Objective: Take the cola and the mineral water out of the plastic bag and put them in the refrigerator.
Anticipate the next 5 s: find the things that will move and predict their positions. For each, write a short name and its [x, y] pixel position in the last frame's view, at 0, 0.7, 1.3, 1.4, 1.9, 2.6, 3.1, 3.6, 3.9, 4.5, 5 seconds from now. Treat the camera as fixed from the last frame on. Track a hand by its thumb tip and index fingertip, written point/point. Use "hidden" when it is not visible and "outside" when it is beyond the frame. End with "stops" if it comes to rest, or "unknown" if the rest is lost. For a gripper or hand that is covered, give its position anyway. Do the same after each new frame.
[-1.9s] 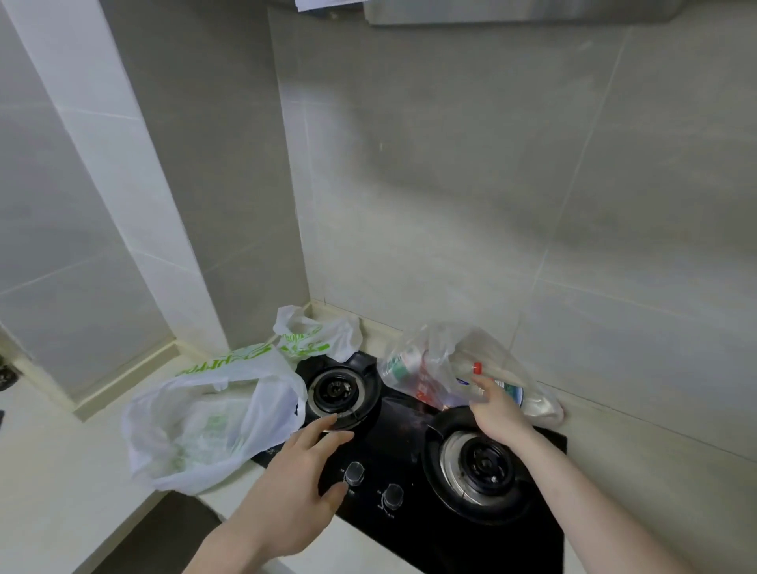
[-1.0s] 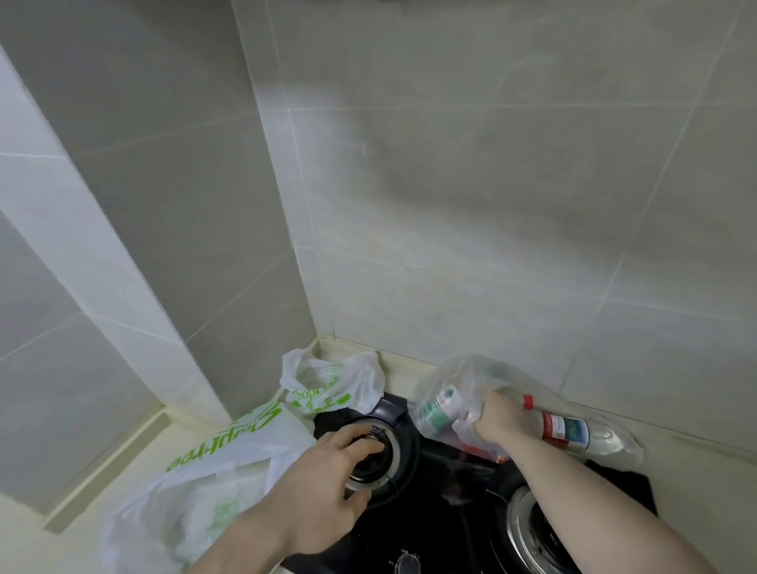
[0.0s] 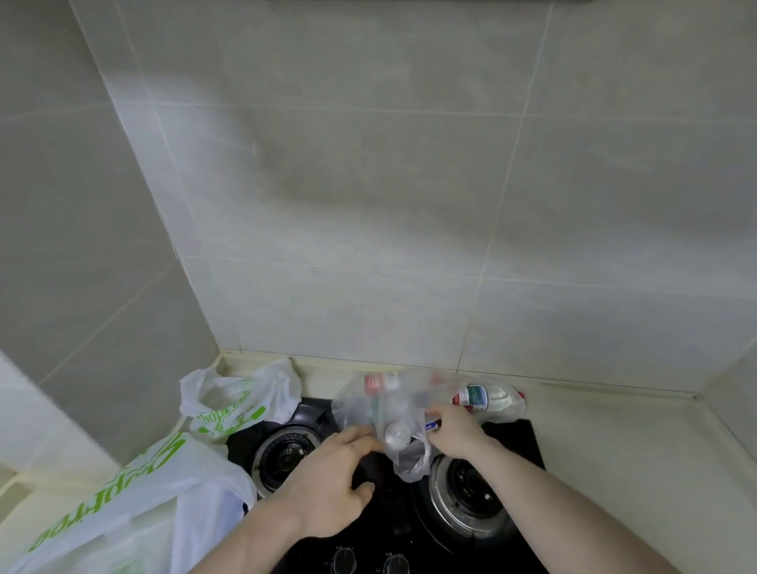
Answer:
red cola can: [403, 433] [404, 437] [451, 426] [434, 441] [311, 447] [293, 443] [289, 457] [254, 477] [247, 470] [223, 489] [271, 516]
green-capped water bottle: [390, 411] [390, 411] [390, 411] [390, 411] [390, 411] [390, 411] [381, 413] [372, 415] [373, 413] [283, 499] outside
left hand: [373, 482]/[391, 440] [338, 505]/[351, 458] [377, 483]/[386, 431] [402, 486]/[399, 420] [336, 480]/[319, 441] [322, 451]/[302, 434] [317, 467]/[294, 442] [283, 487]/[260, 464] [271, 489]/[253, 461] [242, 520]/[226, 479] [286, 559]/[274, 502]
right hand: [429, 432]/[423, 419] [410, 453]/[404, 411] [444, 424]/[448, 404] [427, 443]/[430, 415] [440, 422]/[434, 416] [430, 417]/[428, 391] unknown

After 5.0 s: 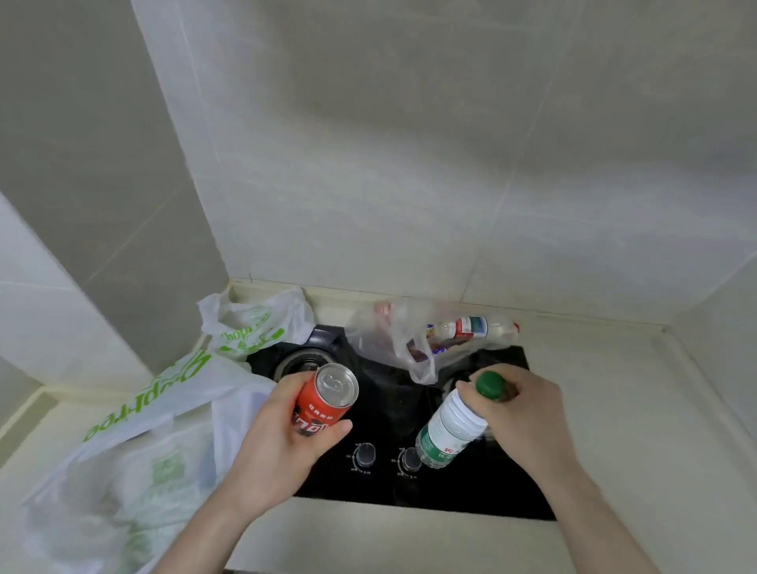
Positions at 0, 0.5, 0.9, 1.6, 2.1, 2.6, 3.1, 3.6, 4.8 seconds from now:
red cola can: [324, 400] [489, 435] outside hidden hidden hidden hidden hidden hidden
green-capped water bottle: [457, 423] outside outside hidden hidden hidden hidden hidden hidden
left hand: [349, 426]/[334, 384] [519, 474]/[523, 409] outside unknown
right hand: [463, 390]/[473, 394] [647, 486]/[669, 494] outside unknown

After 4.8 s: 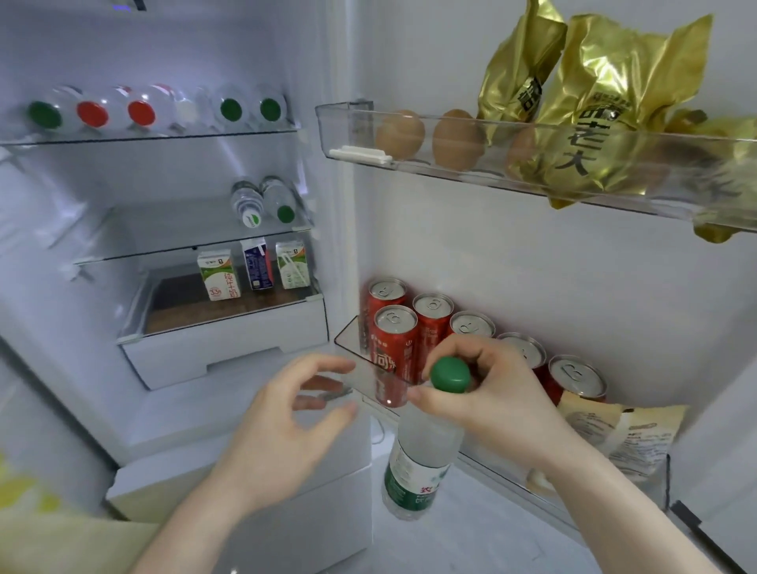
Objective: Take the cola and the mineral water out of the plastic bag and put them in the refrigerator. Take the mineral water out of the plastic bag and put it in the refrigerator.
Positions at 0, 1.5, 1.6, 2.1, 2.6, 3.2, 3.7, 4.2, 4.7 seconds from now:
green-capped water bottle: [425, 440] [186, 217] [198, 218] [208, 208] [206, 204] [197, 206] [204, 213] [204, 213] hidden
left hand: [355, 405]/[357, 368] [193, 243]/[206, 203] [206, 246]/[215, 203] [249, 242]/[231, 200] [242, 216]/[217, 191] [222, 232]/[201, 207] [219, 313]/[214, 276] outside unknown
right hand: [407, 393]/[429, 383] [300, 325]/[302, 307] [300, 324]/[303, 306] [297, 333]/[295, 315] [300, 338]/[294, 323] [294, 377]/[291, 361] [306, 406]/[296, 396] outside unknown

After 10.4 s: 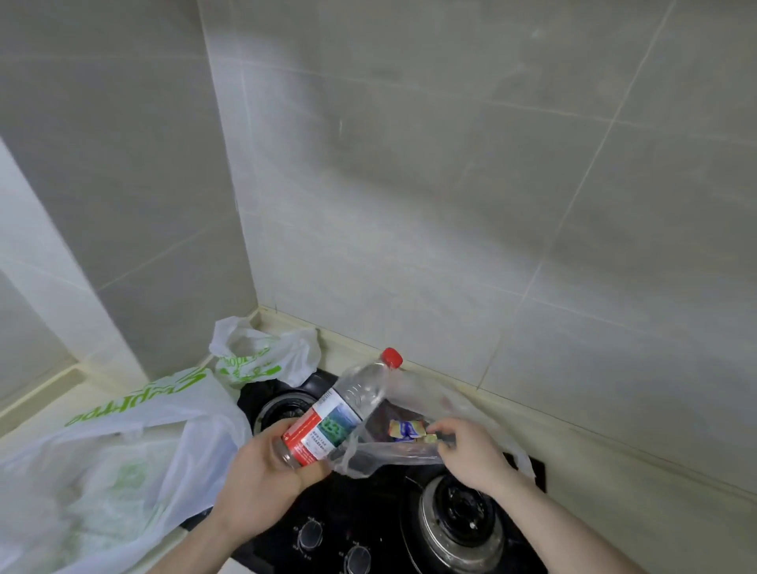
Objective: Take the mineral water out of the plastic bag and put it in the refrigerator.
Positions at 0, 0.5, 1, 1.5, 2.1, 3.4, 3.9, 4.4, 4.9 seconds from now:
red-capped water bottle: [337, 411] [264, 407] [262, 426] [303, 432] [321, 446] outside hidden hidden hidden
red-capped water bottle: [415, 386] [415, 386] [411, 391] [400, 412] [432, 451] hidden hidden hidden hidden
clear plastic bag: [414, 426] [401, 419] [402, 424] [420, 440] [420, 440] [420, 440] hidden hidden hidden
left hand: [334, 475]/[321, 437] [264, 472]/[250, 433] [262, 495]/[246, 451] [304, 505]/[292, 460] [319, 490]/[317, 477] outside unknown
right hand: [442, 444]/[426, 436] [422, 416]/[428, 425] [430, 421]/[429, 431] [420, 408]/[420, 405] [457, 422]/[466, 420] outside unknown

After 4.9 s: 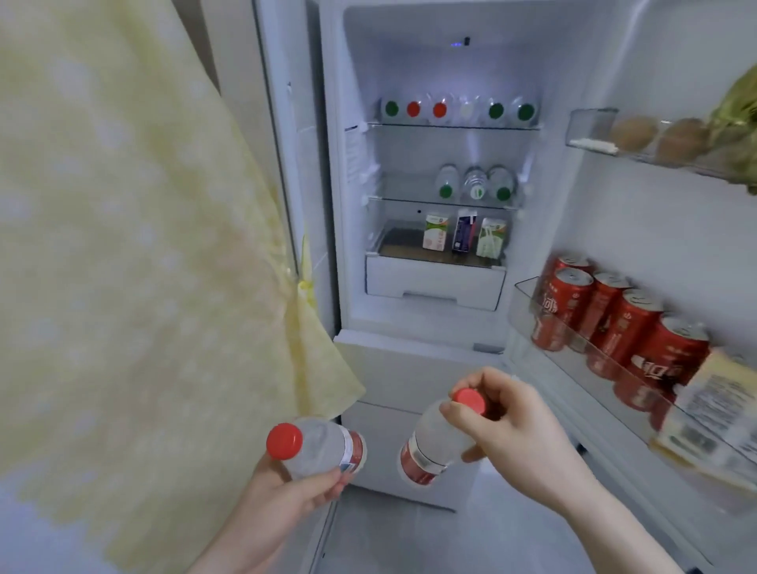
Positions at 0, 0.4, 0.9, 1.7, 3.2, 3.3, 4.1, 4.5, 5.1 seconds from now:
red-capped water bottle: [318, 449] [400, 299] [417, 185] [422, 166] [411, 139] stops
red-capped water bottle: [439, 439] [470, 323] [472, 236] [473, 197] [420, 180] [417, 181] [411, 180] [410, 175] [407, 171]
left hand: [339, 488]/[334, 443] [412, 343]/[396, 304] [414, 232]/[414, 192] [423, 192]/[431, 167] [401, 168]/[402, 166] [404, 168]/[404, 166] [416, 171]/[411, 161] [417, 170]/[409, 160] [421, 182]/[409, 162]
right hand: [443, 408]/[455, 410] [477, 302]/[485, 303] [485, 220]/[491, 221] [495, 186]/[497, 187] [442, 173]/[439, 174] [437, 176]/[436, 176] [449, 184]/[466, 177] stops

